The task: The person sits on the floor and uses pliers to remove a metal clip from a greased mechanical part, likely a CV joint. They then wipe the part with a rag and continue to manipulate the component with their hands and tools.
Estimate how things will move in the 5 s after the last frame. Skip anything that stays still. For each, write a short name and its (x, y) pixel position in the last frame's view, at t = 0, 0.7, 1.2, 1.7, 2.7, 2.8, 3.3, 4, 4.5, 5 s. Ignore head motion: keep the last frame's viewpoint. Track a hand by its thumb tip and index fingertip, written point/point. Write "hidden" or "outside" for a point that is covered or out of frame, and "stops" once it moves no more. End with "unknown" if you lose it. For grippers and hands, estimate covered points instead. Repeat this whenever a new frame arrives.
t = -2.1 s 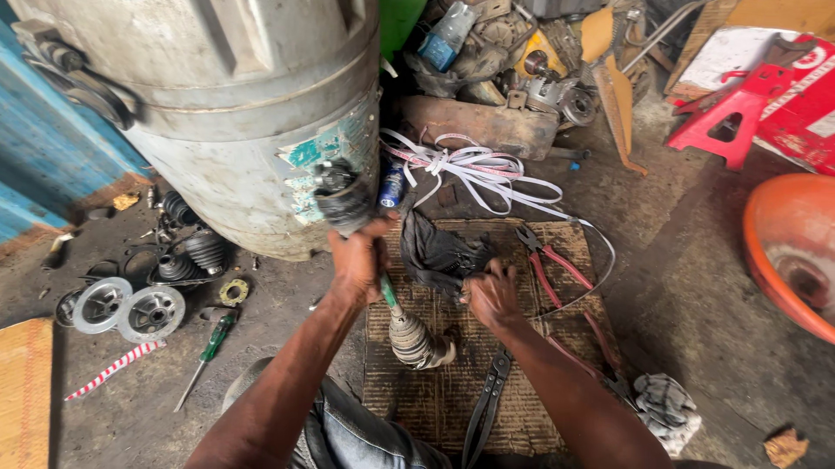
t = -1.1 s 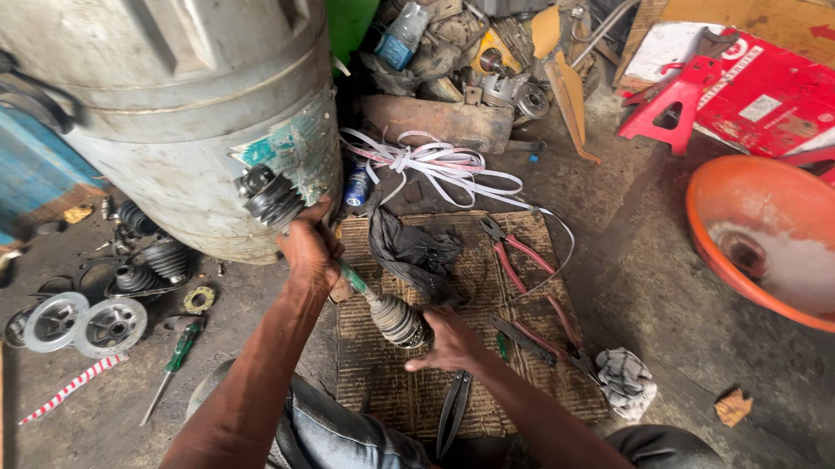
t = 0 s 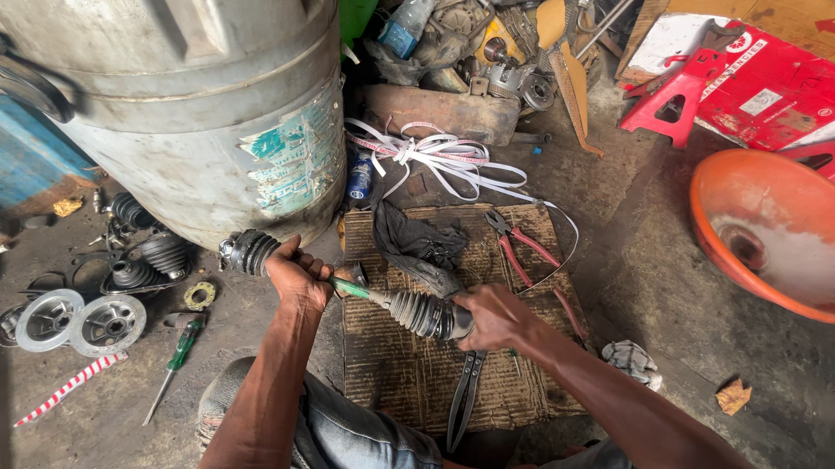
CV axle with green shaft and rubber boots: (344, 287) (352, 288) (408, 288) (472, 292) (444, 297) (447, 296) (448, 297) (444, 296) stops
metal CV joint housing: (463, 320) (466, 317) (537, 288) (548, 229) (493, 189) (496, 189) (489, 192) (483, 192) (506, 189) (572, 202)
left hand: (293, 237)/(288, 259) (290, 244)/(294, 269) (342, 259)/(353, 282) (453, 279)/(460, 277) (463, 231)/(461, 185) (461, 231)/(463, 189) (461, 238)/(455, 196) (457, 261)/(438, 194) (490, 279)/(473, 213) (485, 279)/(450, 193)
right hand: (460, 343)/(457, 292) (463, 336)/(477, 303) (545, 319)/(530, 272) (593, 247)/(572, 220) (456, 179)/(469, 111) (461, 180)/(479, 111) (465, 173)/(479, 127) (475, 158)/(484, 113) (511, 138)/(519, 89) (608, 177)/(594, 176)

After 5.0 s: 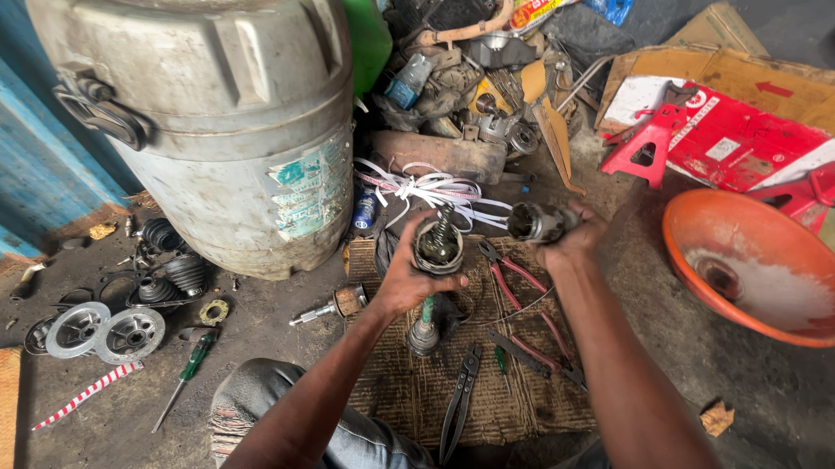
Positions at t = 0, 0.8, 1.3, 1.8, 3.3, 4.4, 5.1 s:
CV axle with green shaft and rubber boots: (429, 302) (433, 295) (437, 297) (447, 302) (402, 294) (427, 295) (429, 295)
metal CV joint housing: (541, 223) (544, 321) (540, 314) stops
dark greasy rag: (389, 251) (389, 251) (389, 251) (389, 251) (437, 276) (455, 287) (455, 287)
greasy coil spring: (444, 224) (441, 219) (449, 218) (480, 220) hidden hidden hidden
dark utility knife: (519, 354) (519, 354) (519, 354) (519, 354) hidden (521, 351) (506, 365)
left hand: (467, 284)/(439, 213) (465, 275)/(437, 222) (472, 273)/(444, 224) (493, 279)/(461, 224) (418, 273)/(392, 232) (455, 271)/(430, 227) (456, 269)/(433, 225)
right hand: (573, 204)/(563, 204) (557, 304)/(570, 326) (560, 311)/(561, 319) (539, 213)/(539, 213) (453, 275)/(454, 289) (558, 376)/(561, 332) (556, 333)/(562, 315)

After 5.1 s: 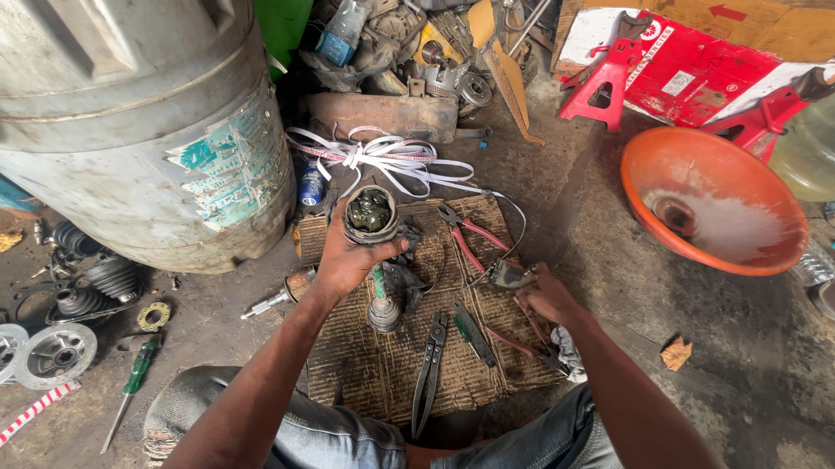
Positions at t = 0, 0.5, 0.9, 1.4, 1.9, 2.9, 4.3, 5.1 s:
CV axle with green shaft and rubber boots: (378, 278) (382, 275) (375, 276) (367, 280) (284, 312) (304, 333) (301, 311) (301, 309)
dark greasy rag: (406, 267) (406, 267) (406, 267) (390, 262) (370, 241) (373, 237) (358, 227) (358, 227)
left hand: (404, 246)/(375, 200) (413, 244)/(386, 202) (402, 250)/(369, 203) (402, 252)/(371, 209) (342, 306)/(347, 255) (362, 321)/(361, 279) (353, 301)/(349, 251) (353, 305)/(357, 256)
right hand: (524, 295)/(529, 276) (512, 303)/(518, 272) (413, 303)/(423, 264) (409, 281)/(418, 277) (418, 263)/(419, 260) (396, 284)/(400, 283) (387, 296)/(367, 244) (384, 294)/(367, 253)

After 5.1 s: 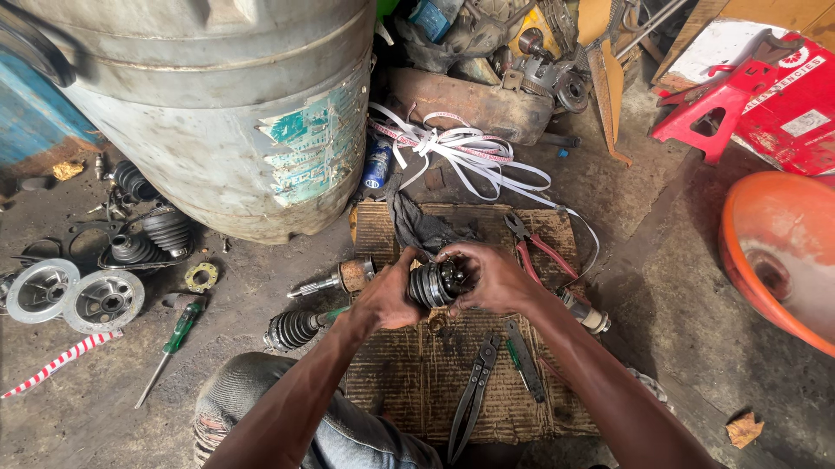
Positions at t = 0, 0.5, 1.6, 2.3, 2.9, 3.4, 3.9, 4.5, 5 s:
CV axle with green shaft and rubber boots: (355, 310) (357, 310) (345, 308) (346, 308) (348, 307) (443, 292) (475, 327) (472, 320) (476, 306)
dark greasy rag: (425, 228) (425, 228) (443, 243) (441, 238) (440, 242) (426, 254) stops
pink-handled needle-nose pliers: (598, 371) (598, 371) (598, 371) (598, 371) (598, 371) (601, 406) (603, 346) (631, 263) (643, 196)
left hand: (411, 315)/(420, 259) (416, 321)/(425, 259) (433, 306)/(411, 245) (435, 311)/(423, 257) (433, 307)/(418, 251) (496, 302)/(474, 229) (534, 341)/(503, 257) (526, 322)/(509, 248) (536, 292)/(482, 241)
right hand: (450, 312)/(437, 262) (448, 315)/(448, 266) (473, 307)/(471, 286) (477, 279)/(480, 277) (436, 316)/(445, 297) (582, 398)/(591, 382) (578, 363)/(590, 303) (662, 207)/(664, 117) (705, 106)/outside

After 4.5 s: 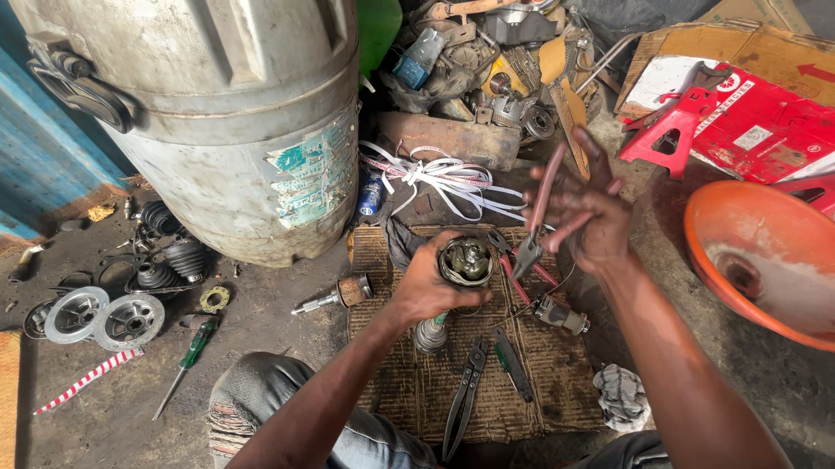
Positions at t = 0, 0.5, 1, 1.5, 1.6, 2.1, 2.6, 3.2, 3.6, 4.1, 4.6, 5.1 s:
CV axle with green shaft and rubber boots: (445, 302) (448, 291) (452, 292) (450, 288) (451, 286) (451, 288) (447, 296) (438, 304) (432, 306) (438, 301) (449, 289) (448, 285)
pink-handled needle-nose pliers: (543, 232) (521, 174) (518, 176) (511, 177) (511, 174) (514, 170) (513, 171) (494, 181) (502, 181) (499, 180) (511, 173) (507, 172)
left hand: (488, 300)/(473, 243) (495, 275)/(450, 237) (499, 268)/(454, 234) (498, 268)/(448, 233) (498, 264)/(445, 231) (496, 264)/(448, 229) (495, 280)/(466, 242) (476, 304)/(461, 256) (460, 313)/(456, 263) (476, 299)/(461, 254) (493, 270)/(462, 236) (491, 268)/(457, 237)
right hand: (578, 196)/(577, 130) (575, 118)/(572, 48) (554, 122)/(556, 57) (533, 127)/(552, 55) (534, 127)/(552, 48) (537, 121)/(546, 59) (533, 107)/(535, 66) (513, 119)/(510, 72) (536, 115)/(521, 67) (532, 114)/(530, 72) (533, 110)/(555, 45) (524, 124)/(553, 44)

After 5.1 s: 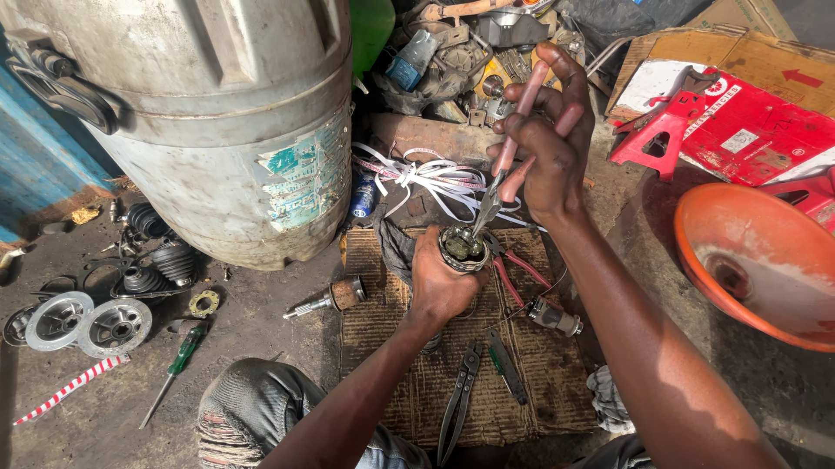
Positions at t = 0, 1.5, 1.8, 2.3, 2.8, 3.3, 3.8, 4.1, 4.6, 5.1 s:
CV axle with green shaft and rubber boots: (445, 288) (444, 286) (448, 287) (447, 287) (450, 291) (454, 304) (426, 292) (429, 292) (433, 294) (440, 299)
pink-handled needle-nose pliers: (506, 176) (508, 175) (508, 182) (510, 178) (512, 181) (536, 168) (541, 264) (532, 295) (529, 276) (525, 282)
left hand: (487, 271)/(453, 239) (485, 262)/(447, 234) (491, 266)/(450, 233) (489, 266)/(450, 233) (496, 273)/(462, 239) (501, 301)/(487, 250) (456, 269)/(435, 232) (452, 267)/(432, 235) (463, 272)/(445, 237) (474, 280)/(455, 243)
right hand: (521, 127)/(549, 48) (527, 146)/(555, 48) (524, 162)/(549, 57) (535, 151)/(554, 63) (536, 145)/(551, 57) (572, 124)/(604, 38) (542, 237)/(541, 231) (541, 258)/(534, 268) (525, 259)/(524, 288) (529, 281)/(526, 299)

